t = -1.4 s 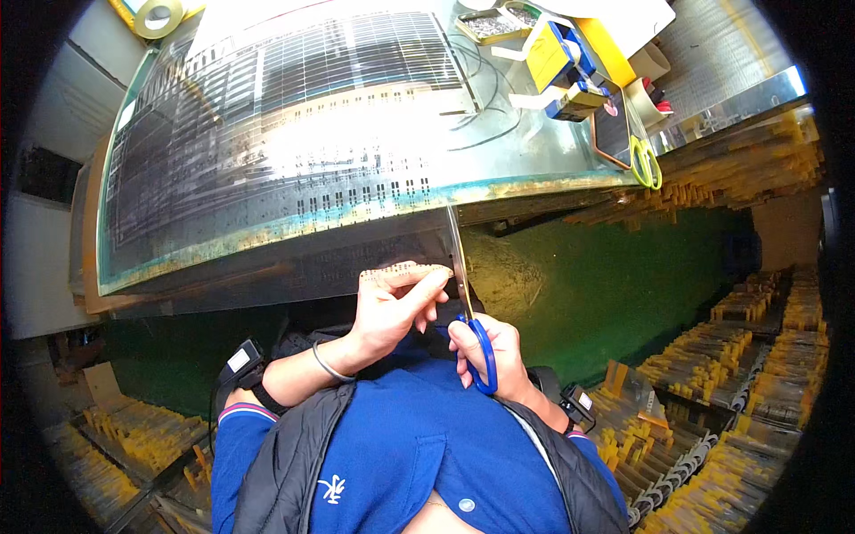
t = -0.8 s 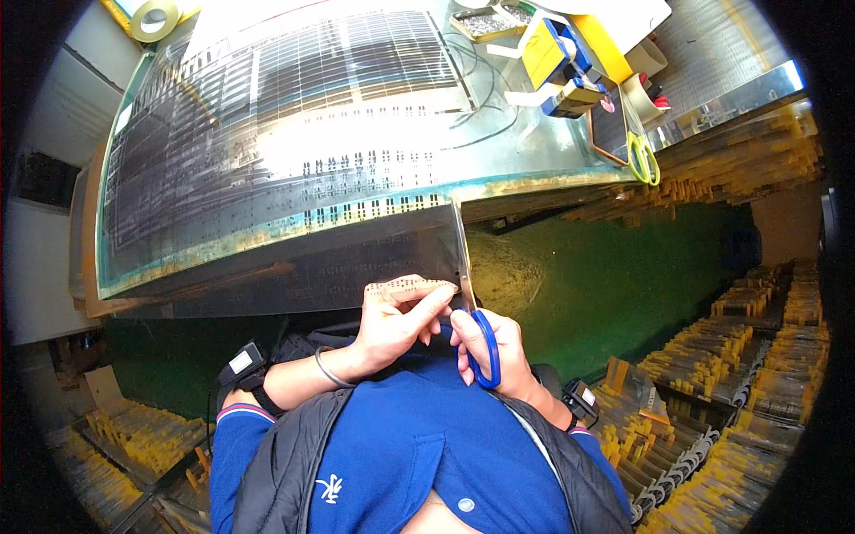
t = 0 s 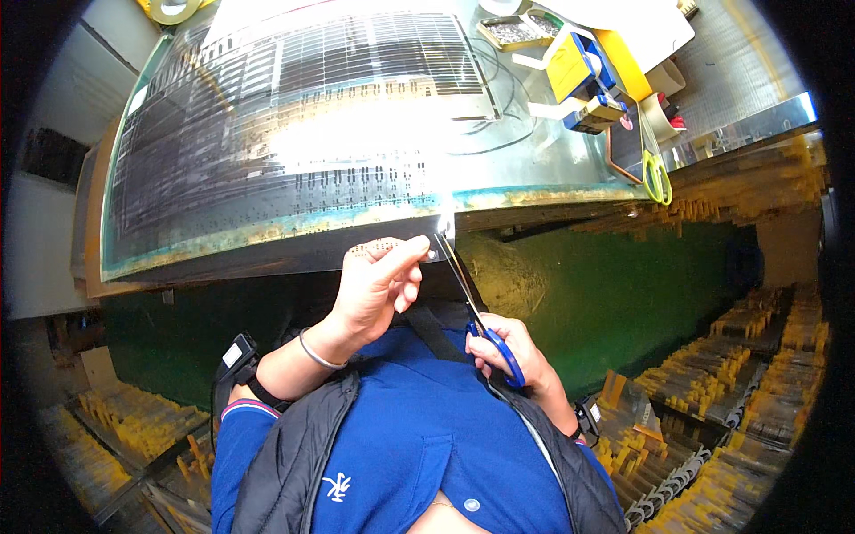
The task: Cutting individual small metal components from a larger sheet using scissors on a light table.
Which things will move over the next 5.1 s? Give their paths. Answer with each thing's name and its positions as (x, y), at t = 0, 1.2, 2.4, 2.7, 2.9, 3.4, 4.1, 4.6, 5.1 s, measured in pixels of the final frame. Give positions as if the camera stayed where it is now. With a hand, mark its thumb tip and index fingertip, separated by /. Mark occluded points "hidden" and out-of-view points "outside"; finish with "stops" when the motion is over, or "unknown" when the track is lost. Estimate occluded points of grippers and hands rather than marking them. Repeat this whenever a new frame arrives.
blue-handled scissors: (476, 312) (471, 315) (476, 308) (478, 311) (537, 278) (553, 187) (587, 222) (555, 229) (514, 210)
clear film sheet with small black marks: (274, 180) (300, 193) (317, 206) (314, 200) (303, 194) (251, 196) (168, 95) (242, 7) hidden
film sheet with black striped panels: (307, 77) (307, 77) (307, 77) (307, 77) (307, 77) (307, 77) (307, 77) (263, 93) (282, 147)
left hand: (420, 244)/(424, 258) (448, 270)/(448, 277) (468, 299)/(474, 312) (466, 290)/(472, 303) (458, 276)/(468, 290) (134, 297)/(139, 291) (85, 184)/(90, 169) (289, 207)/(267, 129) (268, 285)/(269, 284)
right hand: (466, 343)/(471, 349) (450, 335)/(472, 350) (455, 331)/(461, 332) (457, 330)/(465, 340) (516, 295)/(495, 292) (520, 216)/(532, 203) (547, 239)/(549, 232) (519, 245)/(519, 239) (469, 234)/(480, 224)

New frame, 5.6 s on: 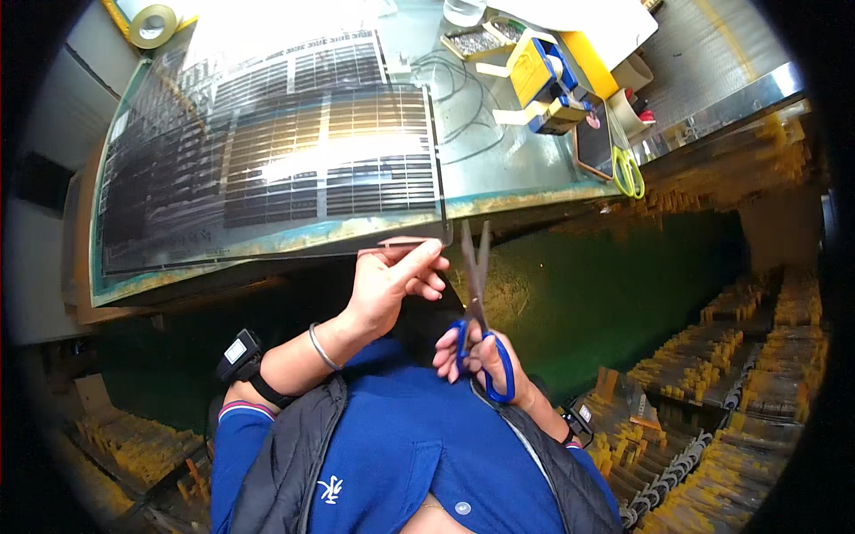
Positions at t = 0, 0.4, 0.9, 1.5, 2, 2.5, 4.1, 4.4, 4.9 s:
blue-handled scissors: (477, 307) (468, 305) (463, 312) stops
film sheet with black striped panels: (274, 167) (285, 169) (295, 166) (292, 186) (285, 205) (289, 220) (273, 184) (278, 185) (285, 198)
left hand: (432, 247)/(440, 247) (433, 240)/(439, 237) (448, 251)/(456, 248) (443, 272)/(447, 269) (439, 298)/(444, 296) (441, 316)/(444, 317) (422, 259)/(424, 263) (427, 261)/(431, 262) (437, 276)/(441, 277)
right hand: (488, 338)/(443, 343) (502, 316)/(443, 360) (454, 336)/(442, 360) (450, 338)/(453, 358) (449, 339)/(450, 356) (453, 333)/(452, 353) (457, 348)/(458, 363) (444, 347)/(458, 367) (441, 342)/(463, 356)

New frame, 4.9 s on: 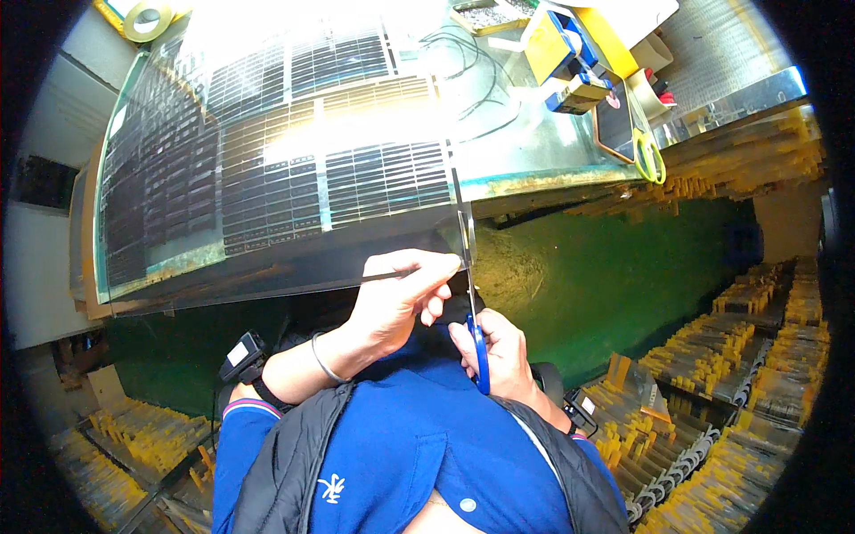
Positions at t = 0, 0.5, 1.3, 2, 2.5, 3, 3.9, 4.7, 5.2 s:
blue-handled scissors: (473, 304) (478, 304) (482, 303) (528, 110) (512, 159) (473, 305) (467, 307) (472, 309) (474, 308)
film sheet with black striped panels: (283, 184) (297, 206) (295, 206) (235, 179) (232, 208) (262, 180) (272, 194) (274, 211) (277, 221)
left hand: (448, 264)/(452, 265) (460, 296)/(467, 304) (460, 294)/(466, 298) (446, 311)/(456, 282) (411, 241)/(423, 249) (427, 236)/(431, 230) (444, 244)/(450, 245) (444, 279)/(450, 291) (441, 298)/(446, 320)
right hand: (452, 332)/(474, 347) (458, 325)/(474, 334) (464, 325)/(467, 335) (449, 160)/(473, 163) (468, 174)/(486, 170) (502, 327)/(441, 353) (457, 334)/(452, 357) (457, 332)/(457, 350) (460, 331)/(457, 346)

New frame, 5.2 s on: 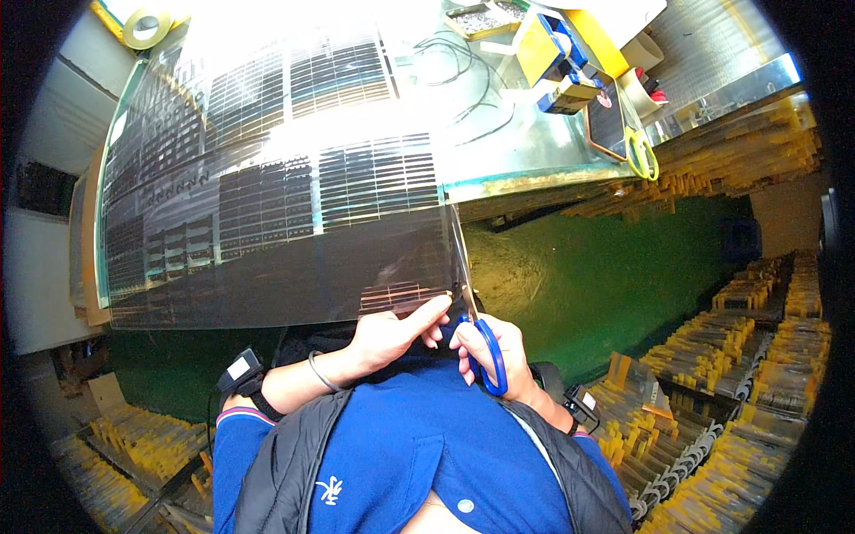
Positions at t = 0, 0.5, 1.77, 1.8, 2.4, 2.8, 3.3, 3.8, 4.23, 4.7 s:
blue-handled scissors: (473, 307) (478, 307) (460, 316) (460, 316) (463, 309) (468, 304) (471, 305) (529, 272) (431, 246) (474, 251)
film sheet with black striped panels: (278, 224) (273, 217) (258, 205) (258, 204) (270, 211) (282, 223) (285, 224) (262, 218) (152, 223) (116, 176)
left hand: (440, 298)/(445, 320) (434, 293)/(441, 307) (416, 256)/(423, 257) (416, 257)/(424, 258) (434, 279)/(438, 284) (446, 298)/(457, 306) (451, 301)/(462, 316) (155, 313)/(163, 311) (46, 278)/(50, 275) (75, 123)/(79, 102)
right hand: (459, 330)/(456, 345) (458, 330)/(462, 350) (441, 340)/(460, 357) (441, 341)/(462, 357) (444, 335)/(468, 350) (449, 325)/(460, 330) (453, 329)/(455, 332) (506, 289)/(489, 292) (395, 283)/(408, 266) (433, 277)/(442, 269)

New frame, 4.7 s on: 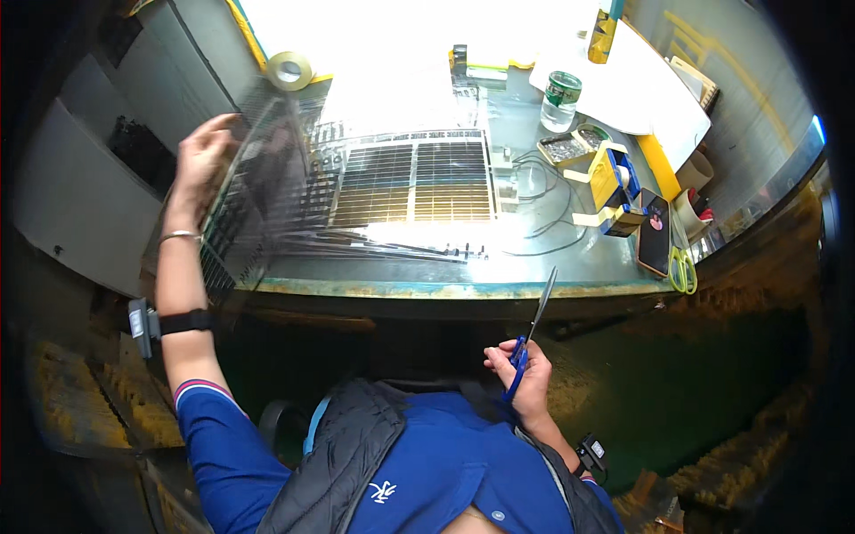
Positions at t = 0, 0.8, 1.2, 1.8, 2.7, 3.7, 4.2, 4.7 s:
blue-handled scissors: (529, 339) (546, 324) (523, 372) (510, 375) (513, 383) (512, 381) (516, 387) (508, 383)
film sheet with black grid and knife patterns: (363, 184) (370, 235) (385, 232) (384, 233) (379, 255) (374, 276) (367, 251) (366, 247)
left hand: (229, 132)/(235, 117) (480, 340)/(483, 355) (499, 311)/(505, 310) (502, 320)/(509, 318) (496, 345)/(501, 344) (491, 379)/(496, 377) (475, 334)/(480, 335) (469, 321)/(470, 331)
right hand: (493, 353)/(502, 349) (523, 334)/(514, 335) (548, 389)/(489, 413) (506, 391)/(486, 414) (495, 396)/(493, 413) (498, 393)/(493, 413) (498, 405)/(505, 418) (499, 406)/(502, 415)

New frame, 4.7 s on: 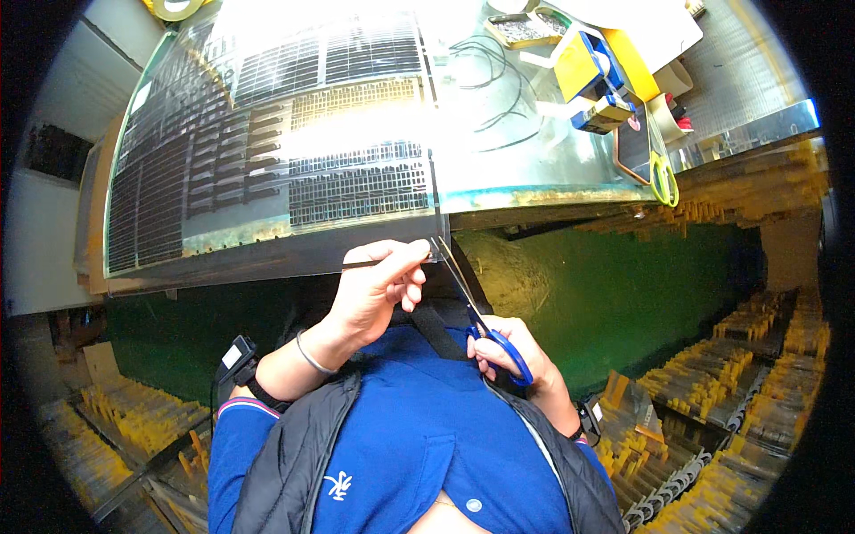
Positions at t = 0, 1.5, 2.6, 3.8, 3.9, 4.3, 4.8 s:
blue-handled scissors: (476, 314) (478, 314) (481, 307) (541, 195) (539, 234) (482, 306) (474, 308)
film sheet with black grid and knife patterns: (270, 171) (295, 196) (301, 198) (265, 190) (265, 181) (278, 173) (281, 180)
left hand: (418, 247)/(421, 259) (458, 285)/(462, 292) (459, 295)/(466, 299) (422, 233)/(430, 247) (419, 230)/(427, 244) (445, 232)/(451, 227) (454, 242)/(459, 243)
right hand: (469, 344)/(473, 352) (456, 336)/(474, 349) (462, 333)/(467, 342) (498, 206)/(506, 205) (516, 271)/(498, 252) (514, 321)/(447, 359) (478, 328)/(451, 356)

